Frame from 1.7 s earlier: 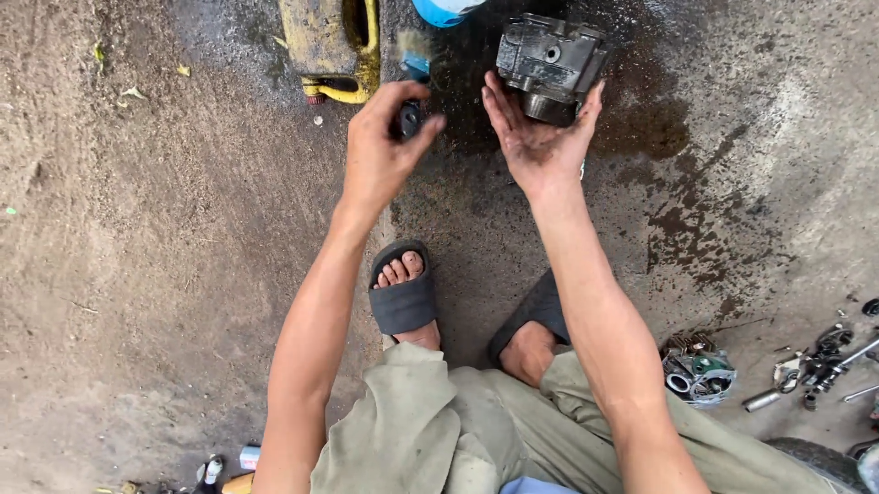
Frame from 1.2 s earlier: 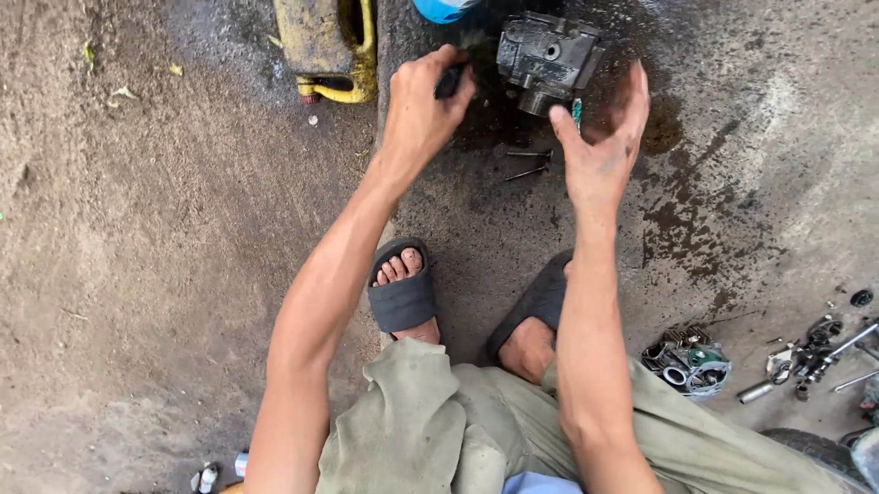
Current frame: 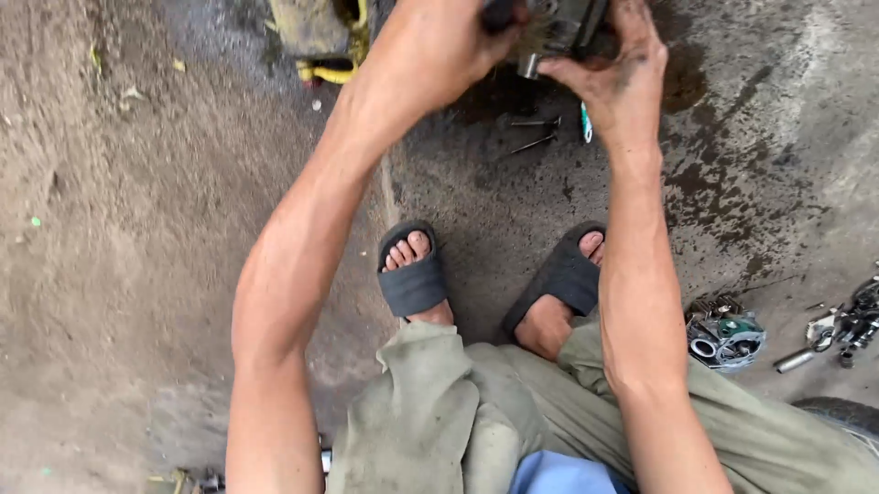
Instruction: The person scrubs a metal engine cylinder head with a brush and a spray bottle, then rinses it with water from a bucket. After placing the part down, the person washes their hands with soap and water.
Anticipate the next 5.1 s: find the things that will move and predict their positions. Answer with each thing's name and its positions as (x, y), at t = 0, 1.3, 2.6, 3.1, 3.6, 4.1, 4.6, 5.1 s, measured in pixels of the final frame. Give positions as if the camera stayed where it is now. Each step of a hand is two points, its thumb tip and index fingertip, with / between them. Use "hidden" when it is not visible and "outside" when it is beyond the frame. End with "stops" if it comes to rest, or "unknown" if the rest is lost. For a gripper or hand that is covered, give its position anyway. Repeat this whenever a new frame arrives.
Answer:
finned metal engine cylinder: (563, 27) (547, 8) outside outside outside outside outside outside
paintbrush with green and black handle: hidden (431, 54) (450, 121) stops
right hand: (533, 60)/outside (532, 64)/outside outside unknown

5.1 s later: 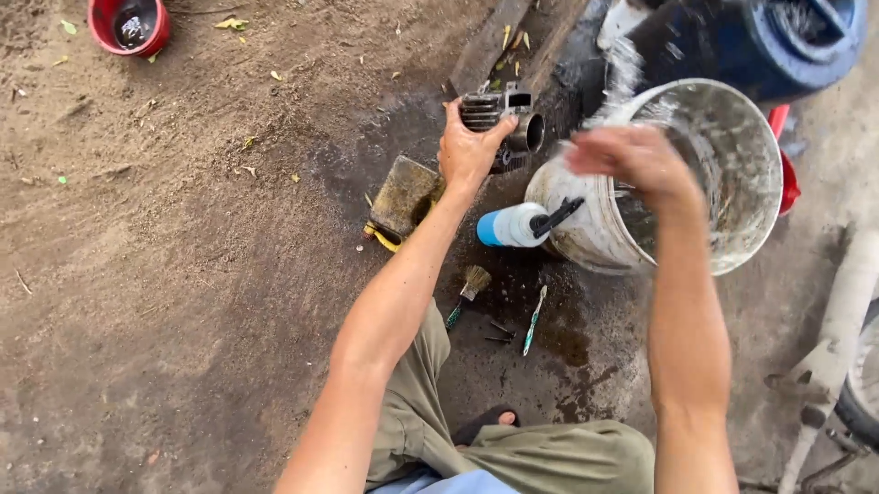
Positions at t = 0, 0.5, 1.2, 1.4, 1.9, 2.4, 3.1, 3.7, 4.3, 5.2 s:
finned metal engine cylinder: (499, 126) (512, 140) (510, 137) (507, 134) (495, 111) (505, 146) (479, 128) (481, 133) (479, 130) (473, 130)
left hand: (514, 120)/(465, 101) (509, 124)/(477, 122) (507, 119)/(489, 124) (503, 119)/(493, 120) (448, 80)/(480, 86) (488, 104)/(500, 115) (459, 83)/(469, 88) (463, 94)/(443, 114) (450, 97)/(455, 111) (447, 84)/(463, 100)
right hand: (597, 138)/(597, 146) (575, 112)/(584, 129) (552, 111)/(542, 134) (524, 117)/(532, 102) (661, 193)/(666, 205) (520, 135)/(536, 115) (543, 108)/(520, 143) (594, 103)/(584, 126) (656, 167)/(659, 199) (551, 134)/(561, 93)

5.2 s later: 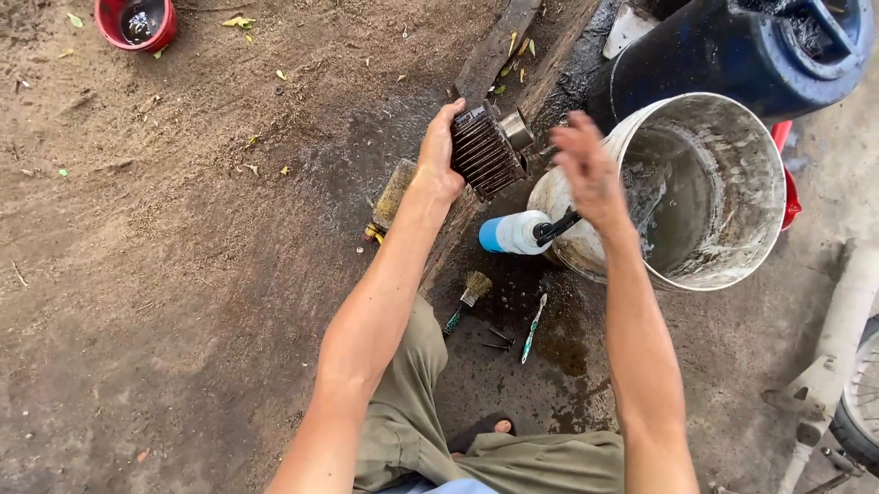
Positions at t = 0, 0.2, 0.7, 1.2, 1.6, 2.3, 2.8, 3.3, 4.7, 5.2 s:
finned metal engine cylinder: (488, 148) (482, 139) (486, 152) (496, 163) (523, 139) (506, 153) (525, 144) (532, 145) (509, 138) (508, 147)
left hand: (465, 103)/(479, 118) (481, 103)/(437, 99) (455, 104)/(465, 125) (487, 108)/(484, 112) (525, 124)/(507, 71) (493, 122)/(467, 114) (517, 118)/(481, 109) (449, 106)/(443, 111) (514, 145)/(469, 144) (509, 155)/(469, 133)
right hand: (565, 156)/(577, 117) (703, 158)/(690, 164) (593, 140)/(588, 157) (529, 145)/(520, 139) (553, 125)/(524, 135) (657, 163)/(644, 182) (500, 171)/(549, 120) (551, 163)/(551, 153) (546, 135)/(538, 132) (674, 188)/(671, 201)

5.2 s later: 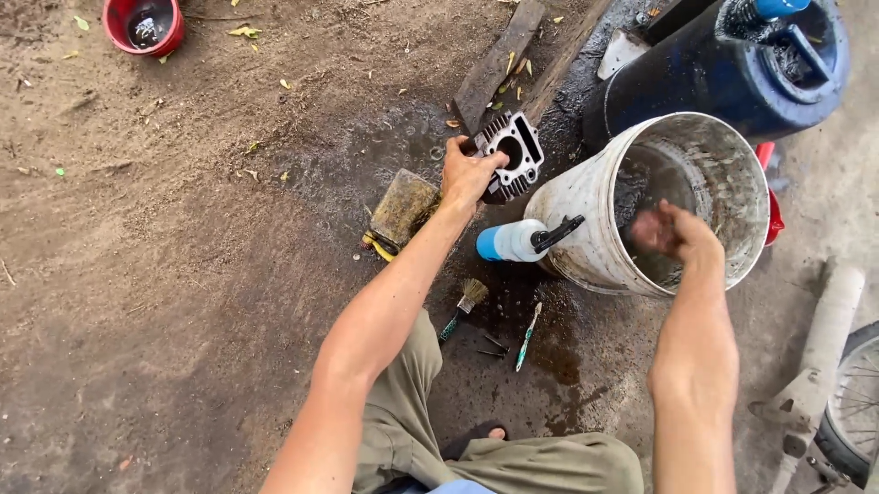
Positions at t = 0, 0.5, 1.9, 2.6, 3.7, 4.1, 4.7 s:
finned metal engine cylinder: (507, 155) (524, 156) (516, 155) (509, 157) (483, 116) (514, 149) (522, 144)
left hand: (508, 163)/(469, 142) (513, 162)/(480, 142) (505, 151)/(477, 151) (498, 154)/(496, 163) (458, 134)/(494, 130) (499, 155)/(485, 133) (514, 173)/(510, 120)
right hand: (665, 198)/(662, 211) (618, 139)/(623, 126) (662, 193)/(672, 192) (589, 143)/(583, 128) (651, 208)/(674, 225) (584, 121)/(569, 141) (577, 169)/(520, 141)

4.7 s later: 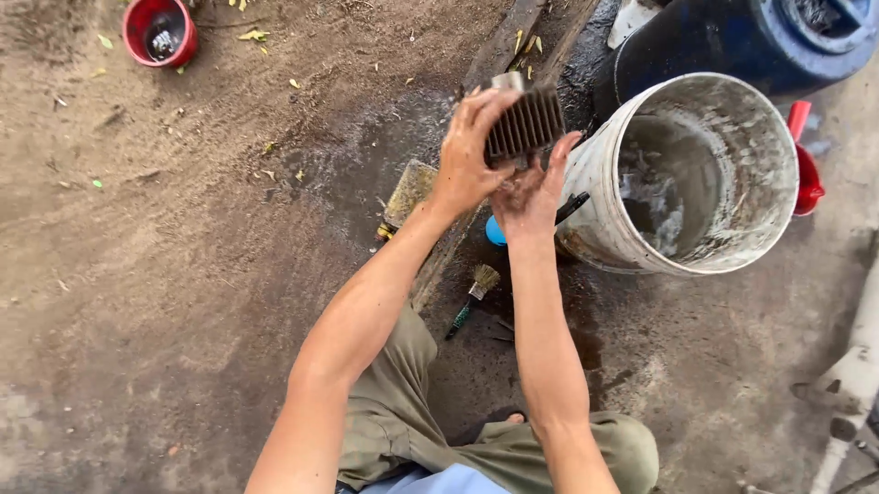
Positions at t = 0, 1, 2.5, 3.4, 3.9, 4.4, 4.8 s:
finned metal engine cylinder: (521, 121) (583, 266) (643, 343) outside (608, 480) (633, 470) hidden
left hand: (516, 152)/(506, 96) (566, 295)/(577, 237) (630, 357)/(625, 332) (483, 273)/(496, 268) (496, 307)/(503, 285) (563, 259)/(558, 254) (501, 109)/(571, 111)
right hand: (575, 142)/(520, 118) (576, 325)/(604, 261) (638, 350)/(667, 339) outside outside (744, 449)/(740, 434) (672, 159)/(659, 172)

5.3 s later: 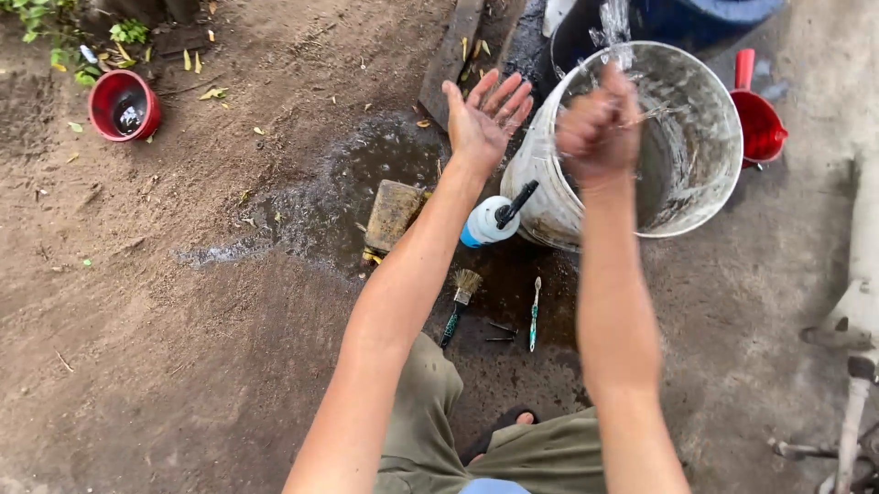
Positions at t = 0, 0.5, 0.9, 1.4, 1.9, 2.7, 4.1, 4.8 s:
white and blue spray bottle: (489, 221) (489, 221) (497, 225) (468, 225) (366, 274) (399, 280) (475, 237) (471, 240)
left hand: (443, 85)/(496, 74) (414, 124)/(427, 102) (492, 256)/(493, 187) (481, 219)/(492, 178) (465, 227)/(455, 213) (474, 206)/(464, 186) (504, 218)/(498, 177) (396, 130)/(431, 96)
right hand: (616, 74)/(599, 112) (426, 90)/(411, 81) (540, 248)/(525, 250) (555, 181)/(509, 169) (530, 110)/(483, 91) (487, 124)/(491, 95) (566, 176)/(526, 172) (392, 176)/(417, 125)

